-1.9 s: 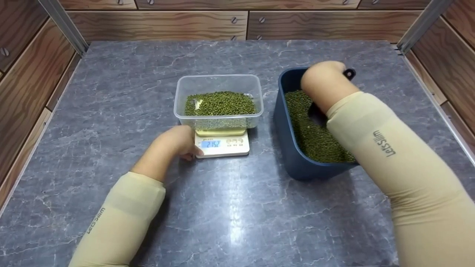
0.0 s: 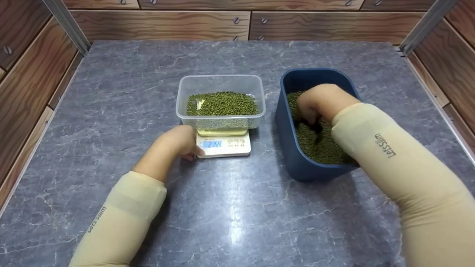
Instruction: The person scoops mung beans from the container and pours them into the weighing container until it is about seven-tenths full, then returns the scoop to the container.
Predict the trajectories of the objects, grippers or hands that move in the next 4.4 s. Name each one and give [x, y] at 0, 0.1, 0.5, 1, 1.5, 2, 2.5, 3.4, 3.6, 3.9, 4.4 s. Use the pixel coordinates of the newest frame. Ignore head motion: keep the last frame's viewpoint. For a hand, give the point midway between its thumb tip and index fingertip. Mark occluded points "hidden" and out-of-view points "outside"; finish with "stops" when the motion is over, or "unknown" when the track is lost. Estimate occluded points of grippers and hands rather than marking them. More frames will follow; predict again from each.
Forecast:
black plastic scoop: hidden [312, 131] [310, 134] [313, 129] [315, 124] [320, 113] [329, 100] [339, 87] [341, 87] [338, 86] hidden

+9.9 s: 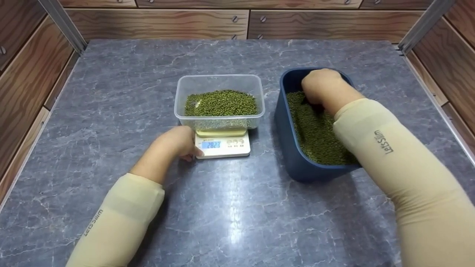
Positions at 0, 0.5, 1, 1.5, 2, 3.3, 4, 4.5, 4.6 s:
black plastic scoop: [318, 107] [315, 112] [311, 118] [308, 124] [314, 117] [332, 90] [333, 84] [322, 79] [317, 77]

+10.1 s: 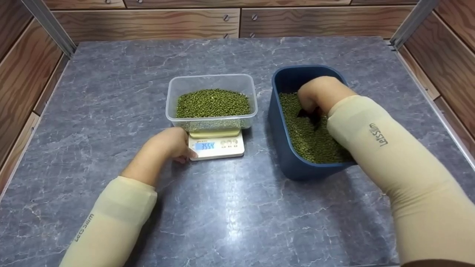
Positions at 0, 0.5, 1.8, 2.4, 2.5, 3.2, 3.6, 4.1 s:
black plastic scoop: [309, 119] [303, 127] [309, 112] [316, 97] [318, 94] [331, 83] [331, 83] [327, 80]
right hand: [319, 119] [313, 120] [325, 103] [334, 90] [336, 87] [350, 82] [349, 81] [347, 79]

